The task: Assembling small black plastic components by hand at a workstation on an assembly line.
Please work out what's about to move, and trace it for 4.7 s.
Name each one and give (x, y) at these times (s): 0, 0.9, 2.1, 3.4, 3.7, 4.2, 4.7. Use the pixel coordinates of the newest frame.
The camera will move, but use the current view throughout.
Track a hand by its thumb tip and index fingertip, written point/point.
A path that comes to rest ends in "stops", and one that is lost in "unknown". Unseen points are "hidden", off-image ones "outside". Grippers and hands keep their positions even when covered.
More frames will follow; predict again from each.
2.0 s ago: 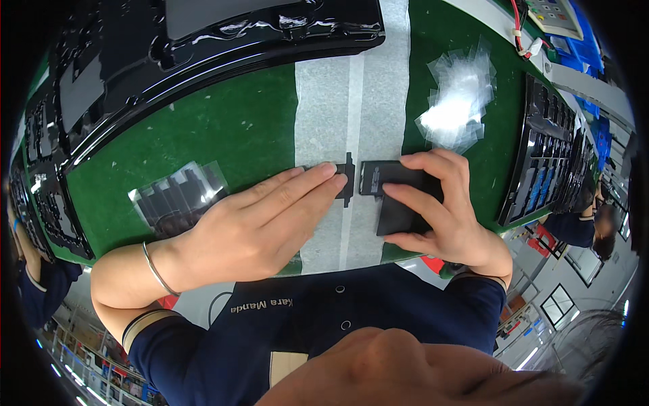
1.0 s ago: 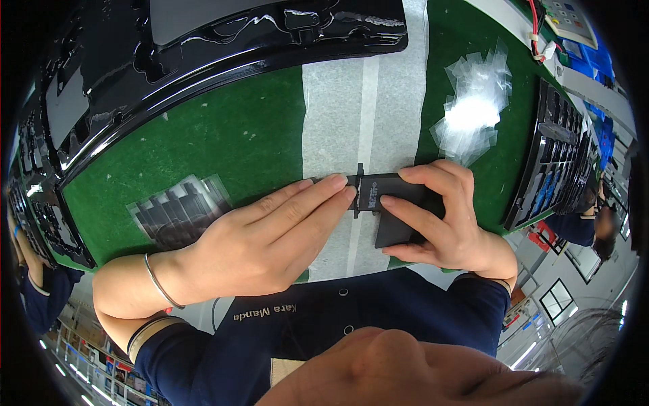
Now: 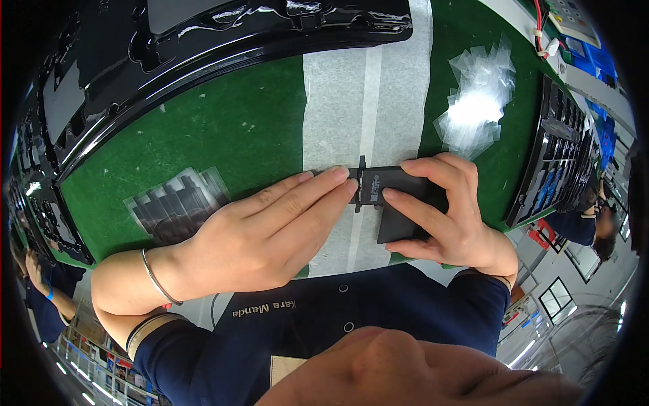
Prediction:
black L-shaped battery: (402, 200) (411, 214) (351, 276) (352, 280) (344, 285) (354, 299) (348, 274)
black tabbed sticker: (368, 183) (385, 180) (378, 256) (400, 262) (365, 266) (373, 260) (381, 255)
right hand: (402, 244)/(393, 193) (425, 207)/(430, 174) (365, 269)/(373, 259) (375, 256)/(394, 250) (382, 286)/(402, 277) (348, 310)/(402, 293) (374, 272)/(387, 262)

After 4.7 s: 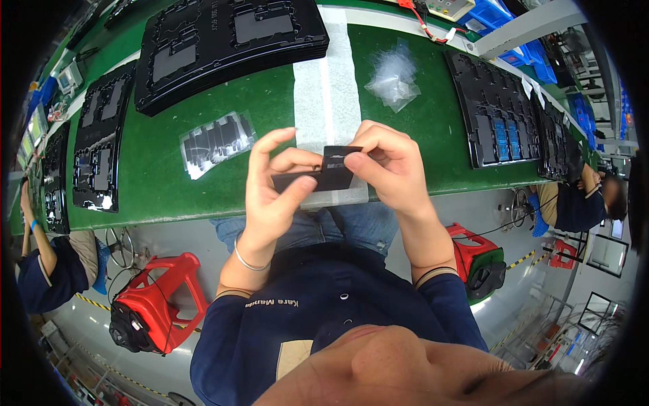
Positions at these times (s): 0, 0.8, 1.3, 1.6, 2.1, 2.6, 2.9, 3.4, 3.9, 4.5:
black L-shaped battery: (322, 177) (313, 177) (314, 175) (311, 172) (310, 169) (314, 172) (306, 159) (258, 136) (176, 23) hidden
left hand: (314, 183)/(293, 132) (288, 172)/(302, 162) (288, 175)/(302, 161) (291, 174)/(301, 159) (285, 169)/(300, 154) (295, 169)/(306, 157) (289, 159)/(298, 145) (242, 135)/(247, 130) (172, 28)/(178, 23) outside
right hand: (340, 168)/(348, 159) (331, 183)/(325, 144) (352, 142)/(351, 147) (343, 152)/(345, 152) (348, 134)/(344, 144) (322, 138)/(334, 147) (317, 126)/(323, 131) (324, 130)/(305, 123) (324, 137)/(318, 135) (318, 139)/(312, 138)

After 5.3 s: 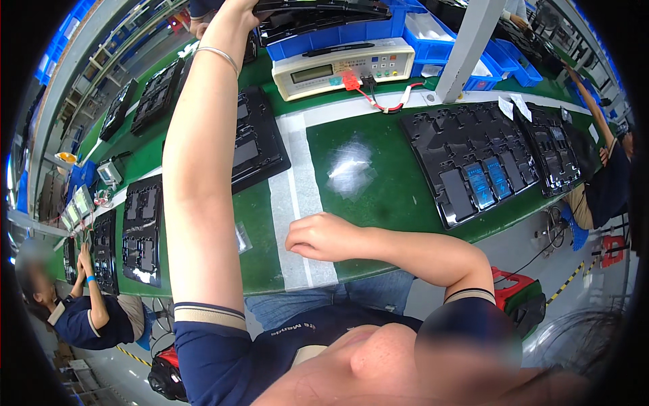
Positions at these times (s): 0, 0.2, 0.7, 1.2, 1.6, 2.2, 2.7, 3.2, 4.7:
black L-shaped battery: hidden hidden (182, 147) (235, 154) (235, 154) (235, 154) (235, 154) (235, 154) (269, 213)
black plastic tray: (316, 10) (250, 12) (171, 133) (202, 158) (205, 155) (210, 158) stops
clear film strip with black stickers: hidden hidden hidden hidden hidden (229, 237) (222, 224) (254, 244) (258, 233)
left hand: outside (241, 2)/outside (190, 155)/(186, 146) (224, 202)/(215, 182) (185, 204)/(176, 181) (229, 242)/(219, 221) (218, 226)/(214, 210) (256, 238)/(258, 223) (258, 208)/(255, 190)
right hand: (296, 250)/(293, 249) (297, 248)/(295, 246) (253, 177)/(252, 157) (290, 143)/(291, 111) (284, 156)/(274, 139) (295, 178)/(287, 162) (295, 194)/(279, 182) (279, 243)/(269, 241) (283, 215)/(284, 204)

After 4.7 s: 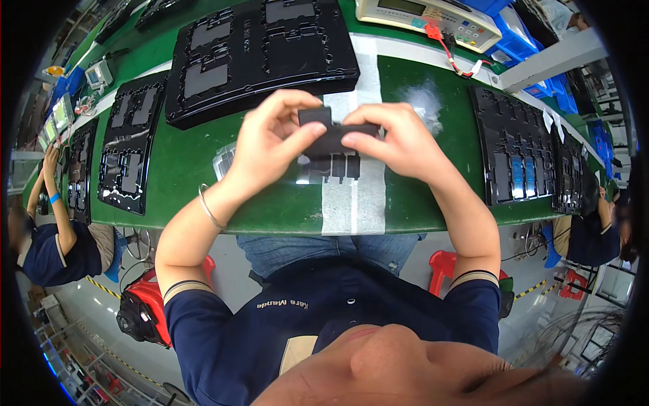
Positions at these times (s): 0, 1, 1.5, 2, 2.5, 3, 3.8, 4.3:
black L-shaped battery: (333, 136) (345, 193) (350, 180) (344, 169) (349, 173) (349, 164) (393, 178) (384, 185)
left hand: (321, 125)/(319, 102) (343, 176)/(328, 197) (340, 174)/(335, 185) (340, 171)/(341, 173) (342, 175)/(341, 181) (339, 166)/(338, 174) (325, 220)/(336, 186) (322, 219)/(336, 191)
right hand: (347, 142)/(347, 129) (338, 147)/(347, 168) (350, 146)/(340, 146) (352, 160)/(342, 135) (361, 140)/(347, 149) (369, 165)/(363, 154) (397, 221)/(386, 171) (390, 226)/(374, 181)

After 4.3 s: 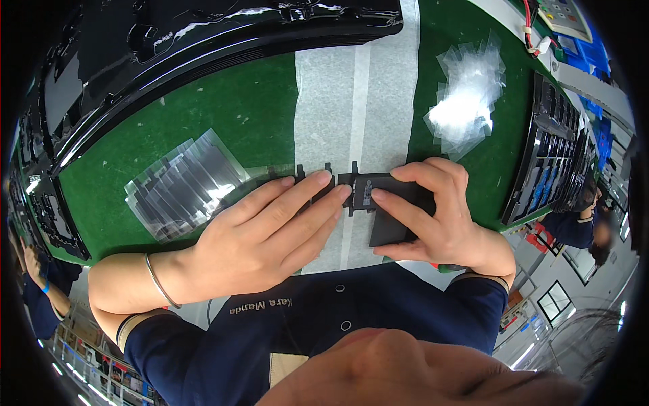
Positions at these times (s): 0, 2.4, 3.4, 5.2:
black L-shaped battery: (393, 205) (392, 206) (392, 206) (325, 281)
clear film strip with black stickers: (316, 185) (317, 187) (318, 188) (354, 179)
black tabbed sticker: (350, 189) (351, 191) (352, 191) (357, 273)
left hand: (303, 249)/(321, 211) (306, 248)/(321, 215) (304, 250)/(321, 213) (328, 279)/(321, 278)
right hand: (390, 246)/(379, 197) (388, 246)/(380, 197) (390, 248)/(379, 203) (348, 274)/(359, 266)

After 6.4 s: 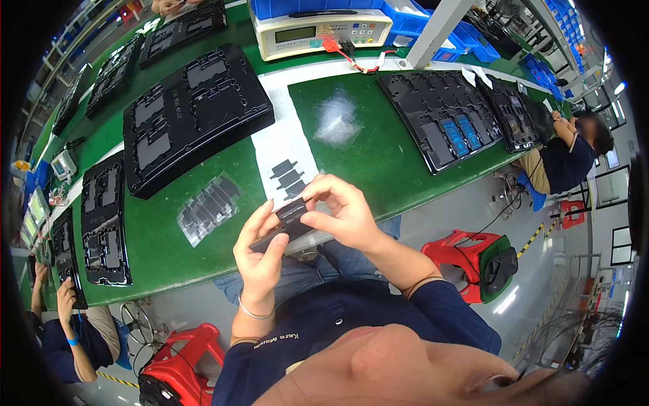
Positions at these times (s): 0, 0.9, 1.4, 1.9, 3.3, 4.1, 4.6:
black tabbed sticker: (291, 208) (296, 206) (298, 205) (308, 207) hidden hidden hidden
left hand: (285, 238)/(268, 203) (288, 235)/(253, 209) (282, 236)/(261, 196) (282, 239)/(288, 223) (266, 244)/(275, 229) (277, 235)/(285, 223) (277, 234)/(277, 219)
right hand: (302, 218)/(304, 210) (288, 282)/(291, 191) (309, 209)/(313, 206) (301, 223)/(295, 204) (305, 208)/(303, 210) (288, 206)/(295, 207) (301, 202)/(294, 203)

